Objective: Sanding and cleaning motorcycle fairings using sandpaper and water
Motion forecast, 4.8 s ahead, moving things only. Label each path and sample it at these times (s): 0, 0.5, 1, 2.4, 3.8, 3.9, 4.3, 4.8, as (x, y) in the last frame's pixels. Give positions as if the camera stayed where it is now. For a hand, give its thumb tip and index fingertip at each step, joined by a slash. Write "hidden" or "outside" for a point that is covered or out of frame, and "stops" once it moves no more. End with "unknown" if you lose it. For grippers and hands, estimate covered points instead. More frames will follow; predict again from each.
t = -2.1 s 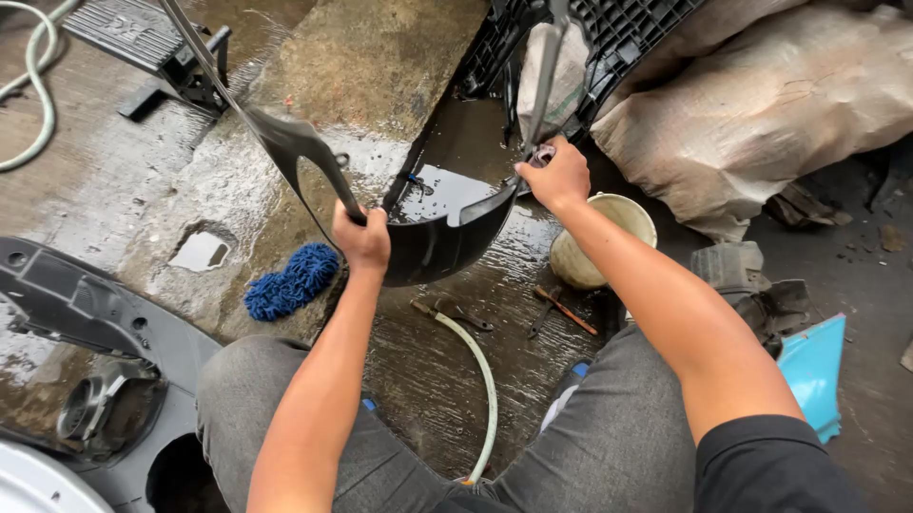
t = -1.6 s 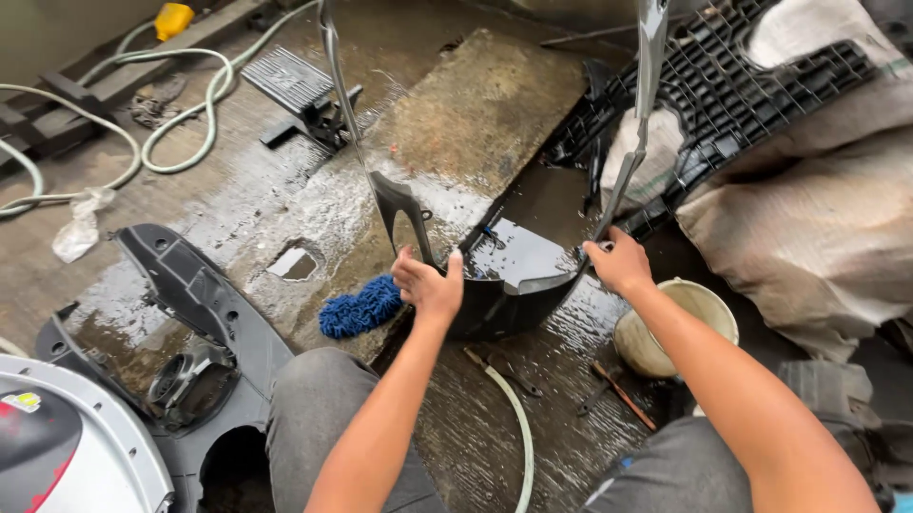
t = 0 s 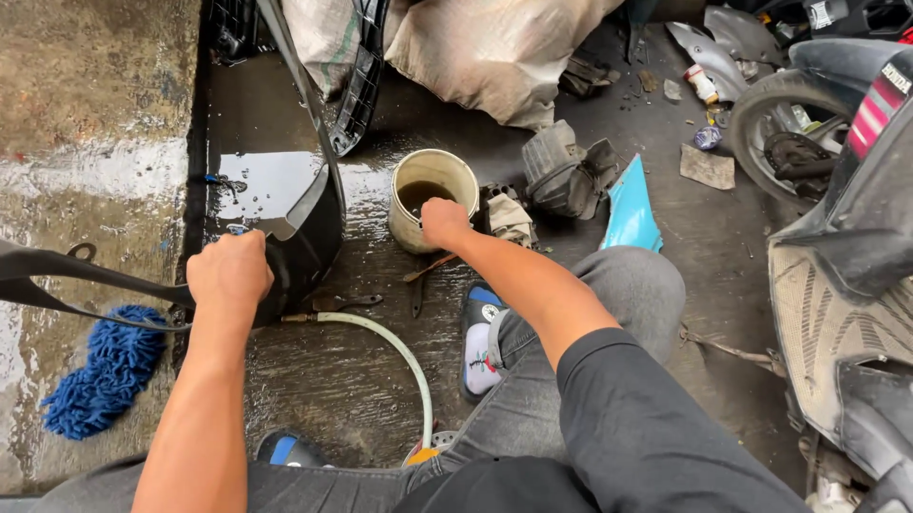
dark grey U-shaped motorcycle fairing: (297, 259) (314, 251) (322, 230) (311, 238) (317, 227) (314, 230) (313, 229) (310, 223)
folded purple sandpaper: hidden (435, 173) hidden (328, 215) (322, 215) (322, 221) (318, 213) (316, 212)
left hand: (247, 263)/(256, 262) (274, 261)/(278, 262) (288, 266)/(280, 258) (279, 250)/(286, 255) (289, 245)/(296, 248) stops
right hand: (432, 227)/(437, 227) (449, 199)/(441, 186) (425, 217)/(422, 211) (350, 218)/(316, 209) (343, 222)/(318, 211) (344, 227)/(319, 224) (334, 217)/(315, 208) (334, 221)/(316, 207)

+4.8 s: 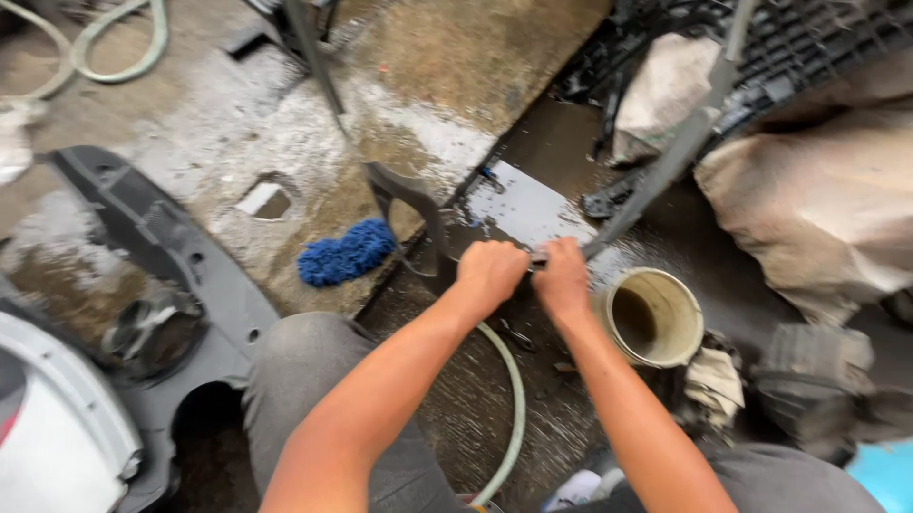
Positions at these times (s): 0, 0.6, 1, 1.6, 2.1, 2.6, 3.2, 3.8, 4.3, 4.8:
dark grey U-shaped motorcycle fairing: (531, 265) (525, 269) (523, 268) (522, 264) (520, 265) (507, 279) (481, 302) (461, 307) (465, 308) (452, 309)
folded purple sandpaper: (539, 258) (587, 253) (560, 264) (554, 265) (539, 262) (608, 304) (622, 306) (612, 324) (626, 268) (458, 264)
left hand: (502, 267)/(506, 275) (487, 272)/(490, 274) (487, 269)/(490, 271) (490, 265)/(492, 270) (488, 264)/(493, 264) (488, 263)/(488, 245) (449, 284)/(443, 260) (419, 287)/(405, 256) (425, 336)/(443, 257) (425, 334)/(438, 262)
right hand: (548, 275)/(543, 255) (591, 256)/(586, 245) (563, 274)/(554, 253) (559, 272)/(546, 253) (543, 276)/(531, 249) (613, 293)/(612, 278) (609, 306)/(622, 285) (610, 329)/(621, 315) (622, 279)/(624, 265) (462, 280)/(461, 255)

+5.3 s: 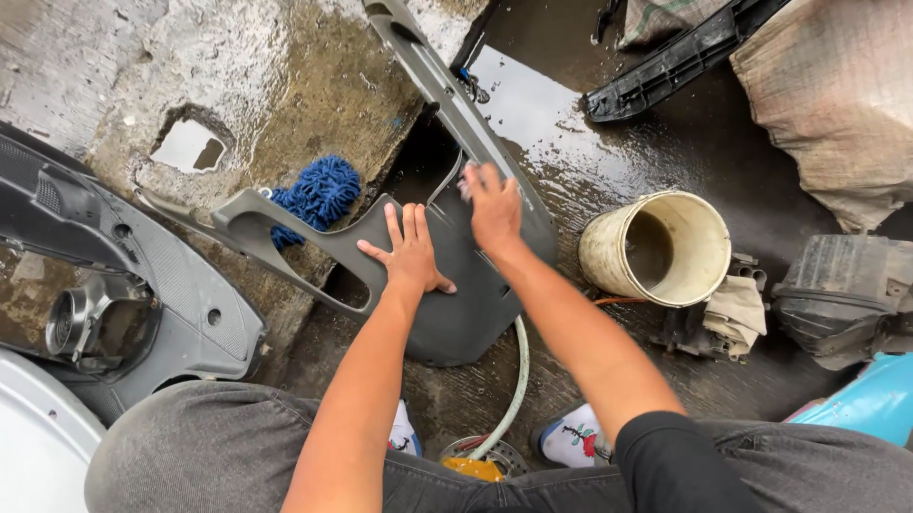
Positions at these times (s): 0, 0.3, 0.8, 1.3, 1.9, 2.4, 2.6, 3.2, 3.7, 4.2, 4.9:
folded purple sandpaper: (468, 182) (448, 210) (448, 210) (469, 228) (504, 262) (492, 248) (512, 265) (543, 246) (543, 252) (484, 175) (475, 177)
right hand: (478, 189)/(465, 170) (451, 219)/(442, 195) (454, 213)/(438, 202) (473, 235)/(457, 225) (509, 275)/(497, 250) (494, 262)/(489, 238) (514, 281)/(513, 257) (541, 260)/(546, 240) (538, 264)/(550, 247) (482, 186)/(484, 164) (469, 186)/(477, 163)

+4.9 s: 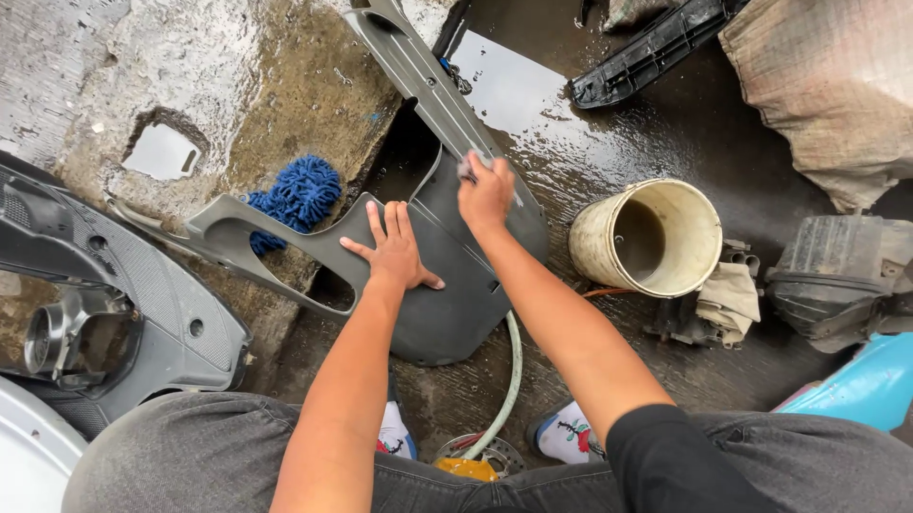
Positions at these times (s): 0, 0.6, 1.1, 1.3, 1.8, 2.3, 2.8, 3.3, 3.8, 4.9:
dark grey U-shaped motorcycle fairing: (439, 249) (435, 243) (453, 249) (466, 251) (470, 200) (480, 219) (481, 220) (486, 209) (485, 224) (481, 200)
folded purple sandpaper: (468, 168) (506, 195) (528, 247) (537, 251) (762, 218) (635, 245) (625, 220) (604, 165) (434, 138) (434, 106)
left hand: (438, 285)/(399, 205) (435, 283)/(395, 201) (442, 216)/(396, 201) (464, 185)/(440, 178) (421, 124)/(415, 114) (429, 232)/(426, 189) (478, 231)/(431, 174) (430, 172)/(443, 163) (443, 179)/(474, 185) (460, 203)/(467, 180)
right hand: (462, 178)/(468, 154) (503, 205)/(508, 191) (526, 251)/(526, 241) (524, 265)/(523, 247) (750, 202)/(742, 189) (614, 240)/(622, 230) (615, 248)/(610, 234) (609, 184)/(594, 156) (438, 156)/(419, 117) (415, 120)/(426, 63)

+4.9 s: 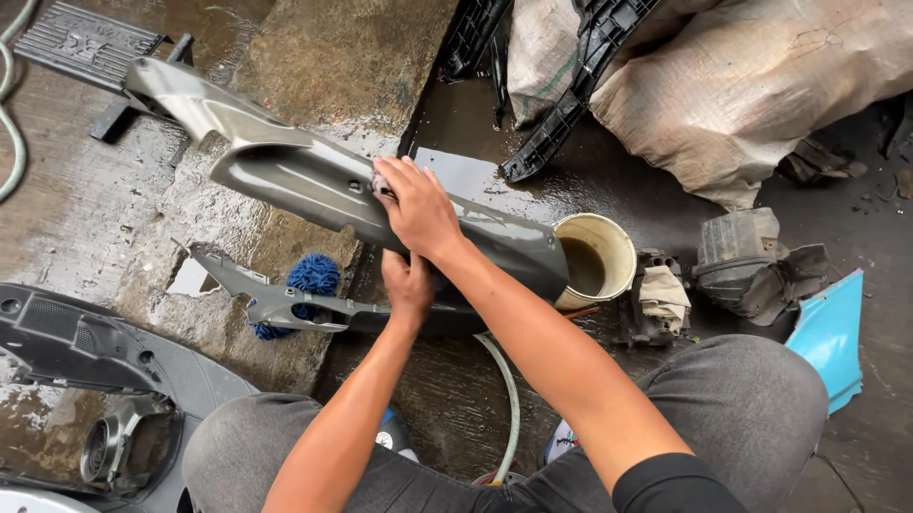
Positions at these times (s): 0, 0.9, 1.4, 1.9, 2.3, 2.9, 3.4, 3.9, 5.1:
dark grey U-shaped motorcycle fairing: (428, 242) (434, 254) (433, 250) (434, 252) (418, 274) (397, 223) (381, 237) (429, 270) (425, 269)
folded purple sandpaper: (382, 184) (462, 218) (507, 228) (387, 202) (416, 224) (602, 163) (600, 143) (503, 140) (476, 210)
left hand: (413, 246)/(416, 231) (409, 243)/(405, 241) (411, 252)/(409, 238) (411, 235)/(416, 220) (367, 217)/(395, 215) (429, 189)/(354, 155) (424, 253)/(355, 159) (485, 304)/(434, 258) (487, 299)/(434, 258)
right hand: (371, 194)/(374, 160) (456, 220)/(464, 201) (497, 233)/(509, 207) (385, 214)/(366, 185) (414, 231)/(398, 209) (631, 129)/(606, 130) (623, 103)/(611, 108) (507, 160)/(491, 128) (494, 209)/(474, 210)

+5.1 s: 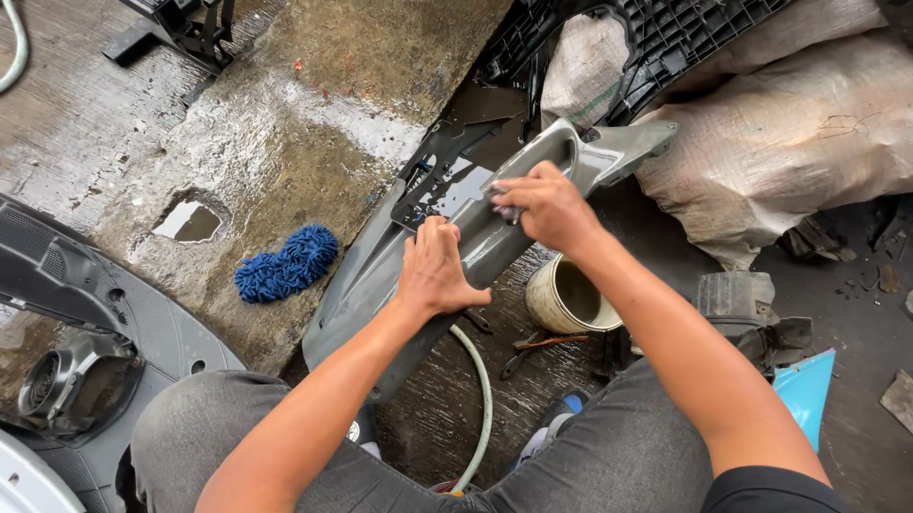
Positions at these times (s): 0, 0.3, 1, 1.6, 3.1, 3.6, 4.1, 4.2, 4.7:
dark grey U-shaped motorcycle fairing: (442, 249) (443, 251) (438, 240) (438, 246) (456, 239) (489, 280) (502, 305) (498, 295) (493, 284)
folded purple sandpaper: (502, 202) (534, 194) (540, 177) (494, 229) (542, 165) (560, 178) (537, 192) (547, 203) (606, 130)
left hand: (496, 290)/(453, 240) (495, 289)/(454, 238) (480, 268)/(450, 187) (471, 276)/(441, 188) (499, 120)/(464, 115) (530, 186)/(510, 182) (551, 225)/(537, 201) (544, 220)/(523, 202) (539, 216)/(511, 216)
right hand: (520, 204)/(501, 201) (553, 200)/(531, 191) (543, 183)/(527, 165) (503, 234)/(483, 221) (528, 180)/(524, 163) (538, 180)/(544, 163) (539, 183)/(515, 180) (545, 197)/(531, 199) (608, 128)/(607, 117)

